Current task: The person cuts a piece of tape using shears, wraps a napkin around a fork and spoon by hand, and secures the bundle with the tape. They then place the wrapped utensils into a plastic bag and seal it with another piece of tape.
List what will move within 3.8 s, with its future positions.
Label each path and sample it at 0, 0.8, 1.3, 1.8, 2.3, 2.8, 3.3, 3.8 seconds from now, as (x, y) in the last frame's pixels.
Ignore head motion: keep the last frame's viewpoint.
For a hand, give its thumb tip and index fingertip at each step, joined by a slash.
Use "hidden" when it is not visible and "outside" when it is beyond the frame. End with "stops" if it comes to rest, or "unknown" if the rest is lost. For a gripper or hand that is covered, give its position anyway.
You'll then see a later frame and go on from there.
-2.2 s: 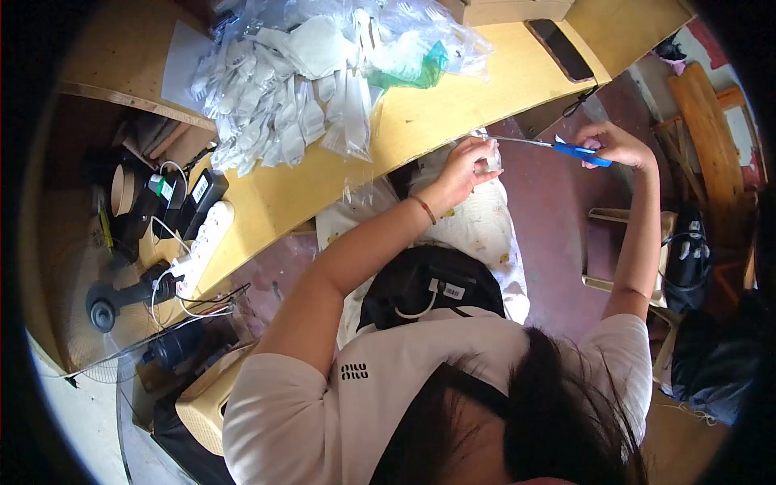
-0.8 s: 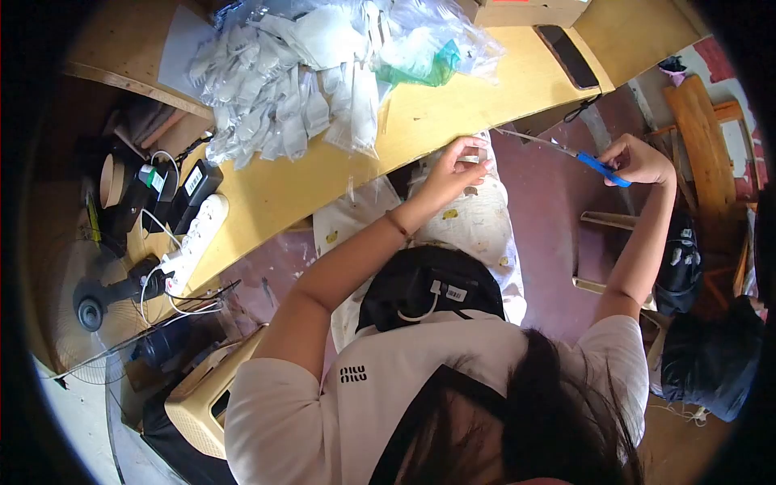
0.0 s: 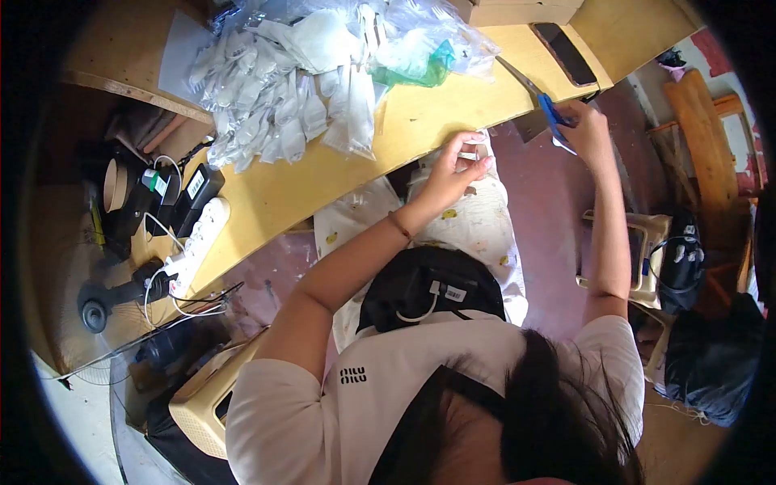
blue-handled scissors: (543, 102) (519, 92) stops
small clear tape roll: (469, 154) (475, 160) (480, 166) (482, 148) (482, 150) (482, 143) stops
left hand: (489, 161)/(483, 141) (489, 173)/(482, 148) (491, 181)/(486, 150) (481, 143)/(486, 144) (484, 139)/(483, 145) (451, 241)/(461, 203) (360, 191)/(359, 170) (352, 136)/(353, 128)
right hand: (561, 124)/(559, 107) (489, 151)/(490, 144) (484, 159)/(485, 158) (486, 127)/(486, 119) (495, 107)/(500, 86) (499, 125)/(488, 130) (491, 124)/(490, 128) (489, 122)/(487, 122)

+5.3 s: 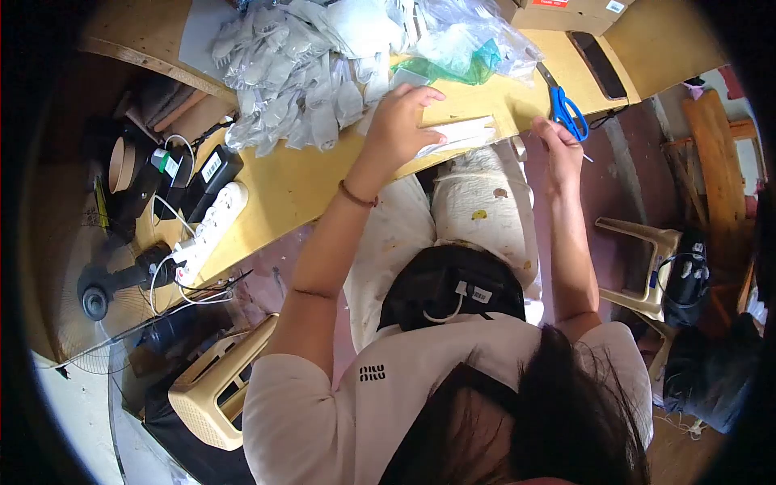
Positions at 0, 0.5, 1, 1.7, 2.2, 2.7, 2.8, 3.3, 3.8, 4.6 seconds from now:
strip of clear tape: hidden (429, 116) (410, 126) (411, 127) (422, 128) (446, 121) (449, 121) stops
clear bag of napkin-wrapped cutlery: (456, 135) (432, 142) (432, 142) (432, 142) (427, 140) (452, 137) stops
left hand: (442, 135)/(441, 98) (443, 145)/(424, 104) (387, 131)/(386, 120) (390, 136)/(382, 131) (405, 146)/(397, 135) (433, 144)/(434, 133) (437, 142)/(439, 131) (447, 136)/(445, 119) (448, 121)/(449, 108) (443, 118)/(444, 117)
right hand: (536, 122)/(534, 119) (448, 111)/(442, 109) (447, 117)/(443, 118) (445, 141)/(444, 139) (470, 117)/(463, 118) (485, 104)/(478, 105) (485, 104)/(478, 105) (481, 107)/(470, 106) (479, 112)/(471, 120) (468, 116)/(465, 122)

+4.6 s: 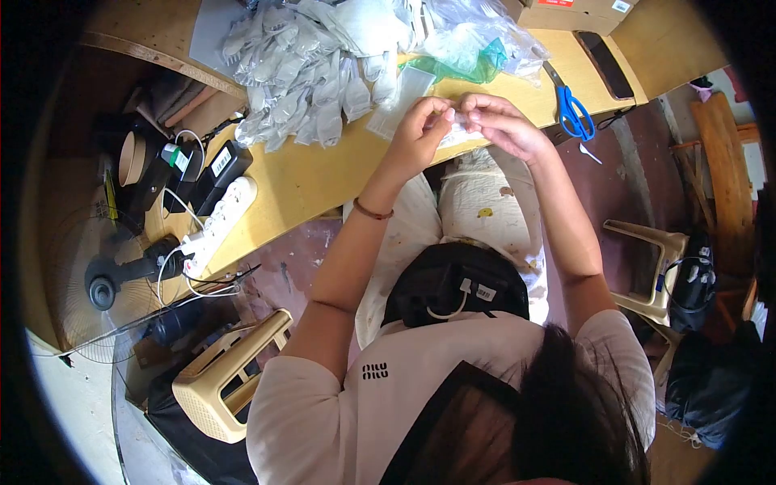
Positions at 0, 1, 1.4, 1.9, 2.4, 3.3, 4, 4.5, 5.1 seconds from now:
strip of clear tape: (458, 115) (454, 111) (449, 113) (449, 112) (450, 114) (438, 112) stops
clear bag of napkin-wrapped cutlery: (457, 135) (457, 128) (455, 128) (455, 127) (453, 128) (444, 127) (442, 126) (439, 123) (446, 129)
left hand: (448, 116)/(450, 115) (444, 107)/(440, 111) (432, 96)/(432, 102) (431, 86)/(438, 92) (431, 84)/(440, 90) (419, 124)/(417, 110) (416, 112)/(418, 109) (418, 129)/(407, 144) (438, 132)/(415, 127)
right hand: (473, 113)/(470, 120) (462, 116)/(471, 118) stops

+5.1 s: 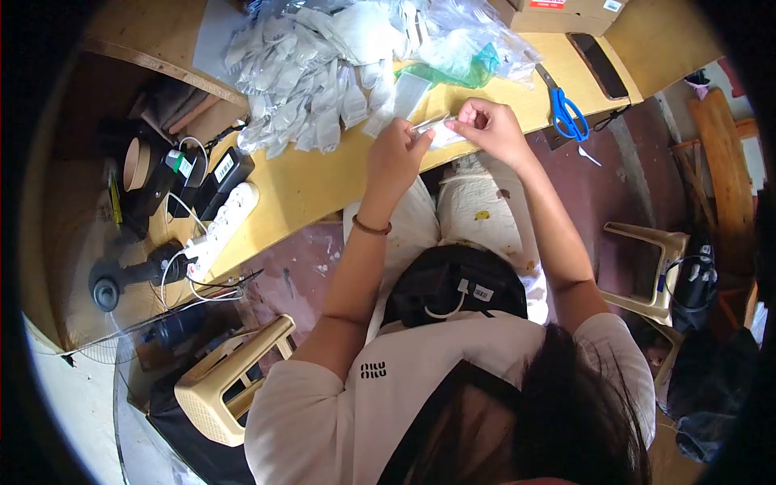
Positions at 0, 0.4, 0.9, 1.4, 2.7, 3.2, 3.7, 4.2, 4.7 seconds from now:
clear bag of napkin-wrapped cutlery: (441, 133) (444, 136) (436, 132) (433, 131) (472, 131) (450, 138) (444, 139) (445, 139) (450, 132)
left hand: (433, 137)/(411, 132) (437, 150)/(426, 143) (409, 132)/(413, 131) (410, 127)/(408, 123) (458, 154)/(459, 148) (437, 137)/(432, 146) (440, 131)/(431, 116) (446, 140)/(438, 114) (449, 141)/(437, 114)
right hand: (451, 124)/(466, 128) (458, 130)/(471, 133) (452, 130)/(465, 133) (448, 126)/(462, 130) (487, 124)/(507, 124) (459, 126)/(474, 124) (451, 124)/(464, 121) (450, 127)/(462, 123) (459, 110)/(468, 88)

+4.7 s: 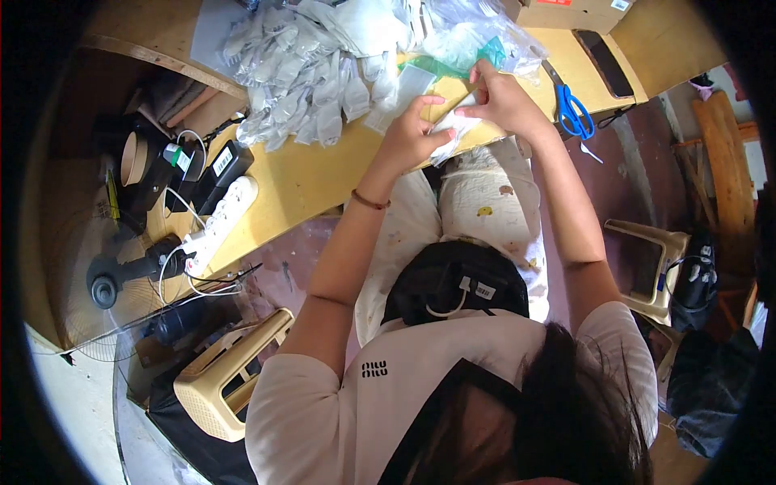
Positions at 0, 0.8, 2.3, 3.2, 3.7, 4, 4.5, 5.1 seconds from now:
clear bag of napkin-wrapped cutlery: (455, 126) (474, 136) hidden hidden hidden hidden hidden hidden
white paper napkin: hidden hidden hidden (377, 8) (376, 3) (374, 4) (370, 4) (360, 47)
left hand: (453, 135)/(442, 107) (473, 156)/(474, 147) (236, 11)/(233, 10) (393, 40)/(379, 28) (396, 38)/(381, 29) (397, 39)/(381, 32) (391, 33)/(380, 31) (322, 45)/(332, 44)
right hand: (464, 105)/(474, 82) (505, 68)/(469, 82) (466, 106)/(451, 103) (472, 106)/(457, 105) (477, 101)/(462, 100) (479, 102)/(464, 99) (478, 99)/(465, 98) (460, 92)/(442, 88)

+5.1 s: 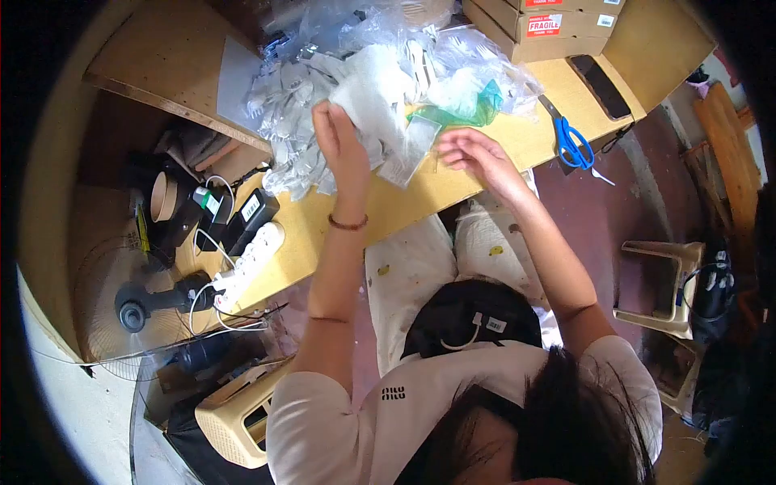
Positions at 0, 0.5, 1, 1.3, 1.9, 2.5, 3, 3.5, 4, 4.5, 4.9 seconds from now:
white paper napkin: (367, 107) (404, 158) (426, 173) (423, 166) (368, 178) (379, 182) (386, 148) (391, 161) (406, 197) (409, 195) (415, 176)
white plastic spoon: hidden hidden hidden hidden hidden hidden (402, 113) (388, 170) (400, 196) (401, 191) (410, 166)
left hand: (334, 107)/(343, 105) (353, 159)/(366, 148) (408, 174)/(402, 155) (402, 172)/(380, 150) (367, 183)/(359, 169) (380, 177)/(369, 162) (386, 140)/(375, 129) (376, 152)/(371, 147) (400, 189)/(395, 177) (400, 184)/(387, 166) (408, 159)/(377, 134)
right hand: (461, 141)/(445, 138) (433, 156)/(437, 128) (429, 159)/(420, 135) (420, 149)/(407, 134) (410, 48)/(413, 42) (415, 73)/(423, 72) (432, 127)/(426, 133) (484, 54)/(481, 51) (503, 65)/(503, 64) (498, 52)/(500, 49) (501, 67)/(494, 50)

